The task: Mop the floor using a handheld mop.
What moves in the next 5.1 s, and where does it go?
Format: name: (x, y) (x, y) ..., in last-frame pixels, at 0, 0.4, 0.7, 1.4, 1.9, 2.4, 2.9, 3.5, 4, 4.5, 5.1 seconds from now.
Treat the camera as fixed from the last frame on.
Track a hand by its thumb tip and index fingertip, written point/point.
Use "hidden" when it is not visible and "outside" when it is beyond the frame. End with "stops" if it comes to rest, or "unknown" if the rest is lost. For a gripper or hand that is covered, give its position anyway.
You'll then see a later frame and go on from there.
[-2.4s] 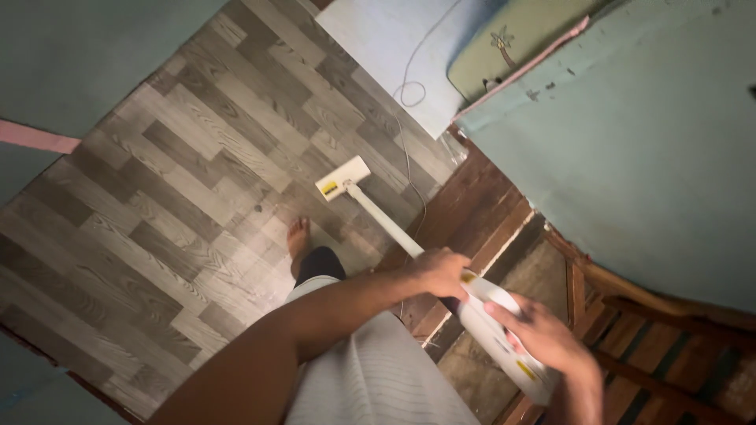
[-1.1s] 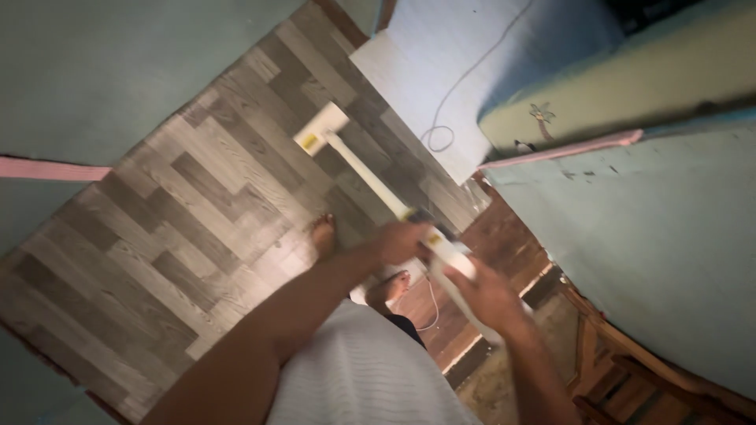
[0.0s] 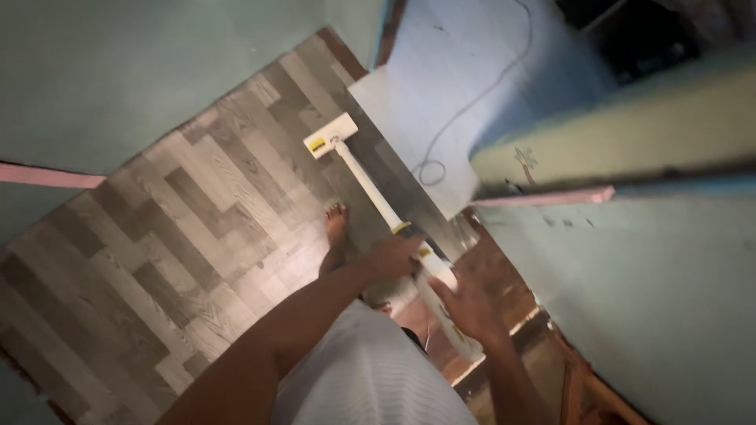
white corded stick vacuum mop: (404, 231) (356, 124) (390, 120) (427, 104) (412, 69) (295, 30) outside (83, 54) outside outside (81, 61)
left hand: (419, 271)/(423, 242) (369, 164)/(371, 142) (407, 160)/(409, 137) (471, 119)/(463, 95) (460, 81)/(457, 66) (348, 28)/(335, 12) outside (94, 4)/(88, 13) outside outside outside/(35, 0)
right hand: (432, 280)/(440, 272) (367, 155)/(382, 160) (420, 164)/(426, 145) (481, 110)/(481, 121) (475, 76)/(476, 61) (365, 3)/outside outside outside outside outside outside

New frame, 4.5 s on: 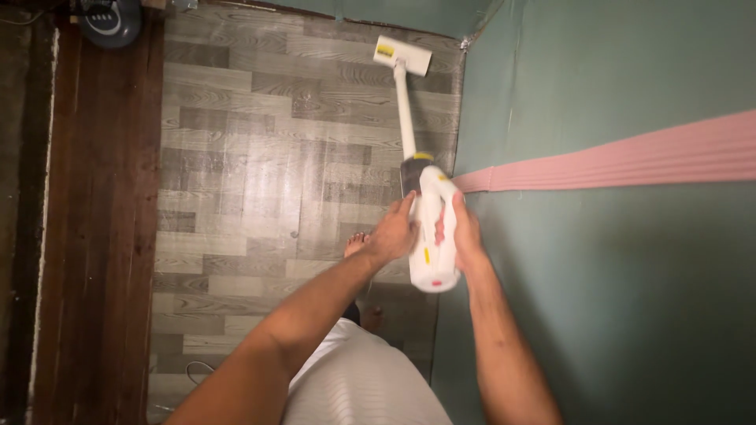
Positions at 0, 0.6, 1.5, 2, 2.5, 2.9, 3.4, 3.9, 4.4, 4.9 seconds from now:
white corded stick vacuum mop: (417, 171) (453, 378) (332, 157) (345, 203) (417, 304) (354, 265) (167, 229) (37, 192) outside outside
left hand: (417, 223)/(411, 190) outside/(498, 410) (365, 205)/(364, 159) (376, 238)/(383, 203) (466, 343)/(466, 309) (397, 291)/(395, 258) (226, 237)/(219, 210) (96, 188)/(84, 166) outside outside
right hand: (462, 193)/(443, 214) outside (376, 179)/(380, 192) (395, 235)/(396, 248) (517, 315)/(518, 305) (423, 287)/(431, 278) (187, 255)/(207, 236) (46, 190)/(79, 180) outside outside

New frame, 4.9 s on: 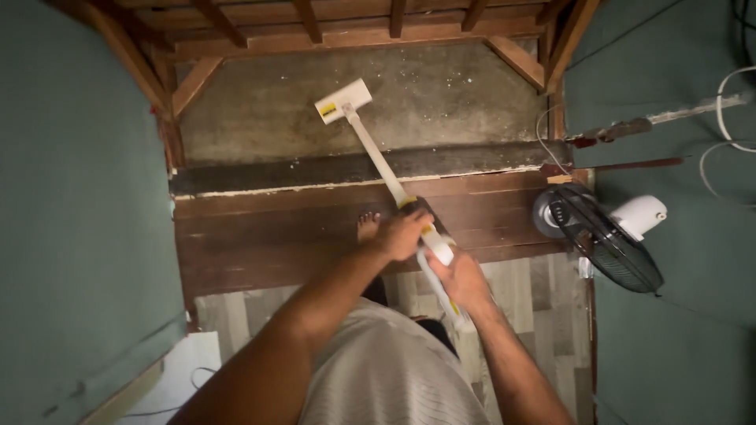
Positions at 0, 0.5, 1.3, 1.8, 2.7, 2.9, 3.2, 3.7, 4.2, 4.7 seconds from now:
white corded stick vacuum mop: (411, 208) (417, 158) (316, 96) (277, 92) (541, 83) (578, 94) (553, 90) (373, 66) (311, 51) (467, 47)
left hand: (423, 243)/(432, 219) (433, 192)/(437, 169) (333, 140)/(333, 113) (298, 130)/(293, 107) (538, 132)/(550, 100) (572, 137)/(584, 106) (559, 139)/(560, 106) (393, 111)/(385, 75) (334, 95)/(325, 63) (490, 105)/(481, 56)
right hand: (428, 256)/(435, 253) (442, 195)/(449, 201) (323, 152)/(333, 137) (282, 137)/(296, 122) (559, 146)/(572, 126) (593, 148)/(608, 130) (579, 132)/(590, 114) (389, 103)/(398, 80) (315, 80)/(332, 60) (486, 89)/(505, 72)

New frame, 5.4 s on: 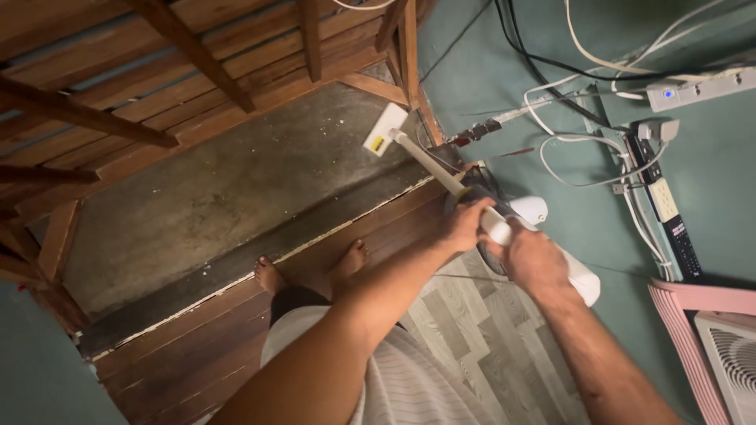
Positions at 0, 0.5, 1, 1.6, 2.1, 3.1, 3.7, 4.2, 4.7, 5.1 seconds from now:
white corded stick vacuum mop: (470, 198) (433, 239) (427, 262) (415, 263) (364, 217) (334, 240) (275, 273) (239, 314) (223, 305) (259, 345)
left hand: (487, 229)/(493, 204) (470, 250)/(477, 238) (469, 281)/(471, 263) (463, 281)/(464, 256) (400, 238)/(403, 225) (380, 270)/(372, 249) (324, 302)/(322, 272) (286, 352)/(289, 319) (241, 336)/(251, 308) (262, 374)/(277, 350)
right hand: (481, 241)/(508, 223) (470, 254)/(479, 277) (471, 284)/(495, 276) (454, 282)/(472, 278) (401, 248)/(422, 265) (375, 274)/(401, 294) (297, 315)/(326, 307) (258, 370)/(297, 357) (217, 360)/(244, 347) (239, 408)/(275, 388)

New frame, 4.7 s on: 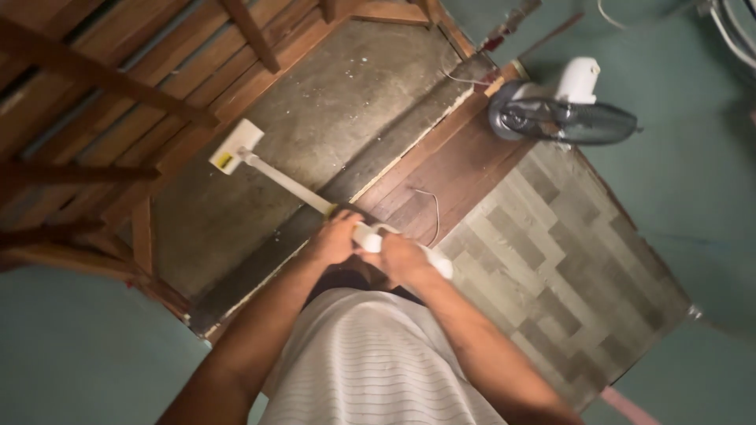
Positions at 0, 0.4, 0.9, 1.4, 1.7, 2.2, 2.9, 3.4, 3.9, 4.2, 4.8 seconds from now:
white corded stick vacuum mop: (340, 216) (383, 245) (503, 373) outside (528, 370) (579, 279) (442, 406) (446, 402) (570, 314) (630, 257) (714, 256)
left hand: (361, 246)/(362, 220) (389, 276)/(397, 252) (493, 401)/(510, 397) outside (514, 414)/(522, 411) (541, 288)/(557, 294) outside (405, 424)/outside (532, 333)/(551, 336) (593, 287)/(615, 287) (672, 283)/(677, 289)
right hand: (358, 254)/(373, 246) (388, 295)/(411, 278) outside outside outside (563, 305)/(551, 309) outside outside (566, 357)/(544, 354) (623, 313)/(603, 302) (704, 312)/(686, 296)

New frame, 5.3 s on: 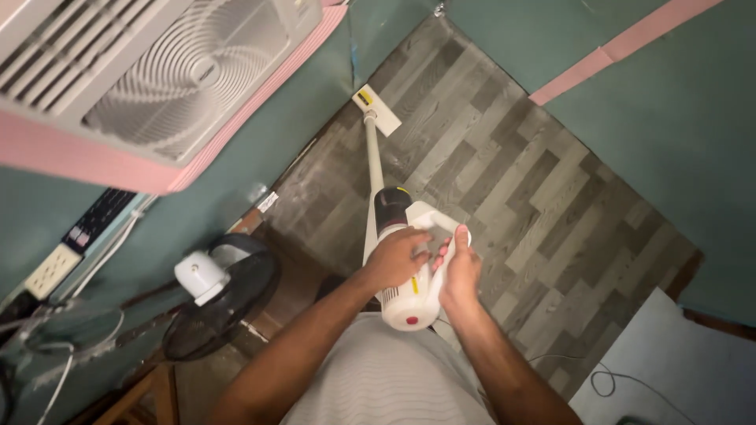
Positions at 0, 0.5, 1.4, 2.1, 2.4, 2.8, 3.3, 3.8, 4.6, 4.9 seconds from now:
white corded stick vacuum mop: (391, 203) (416, 111) (411, 163) (392, 335) (383, 328) (401, 280) (443, 156) (449, 135) (366, 397) outside
left hand: (427, 257)/(430, 239) (425, 176)/(432, 165) (402, 223)/(404, 206) (442, 363)/(448, 325) (444, 350)/(443, 328) (458, 309)/(459, 290) (463, 192)/(477, 174) (424, 208)/(431, 186) outside/(398, 424) outside
right hand: (463, 229)/(446, 242) (459, 136)/(445, 152) (470, 174)/(451, 199) (483, 354)/(474, 382) (487, 357)/(466, 376) (506, 312)/(480, 328) (486, 193)/(468, 201) (478, 163)/(450, 180) outside outside

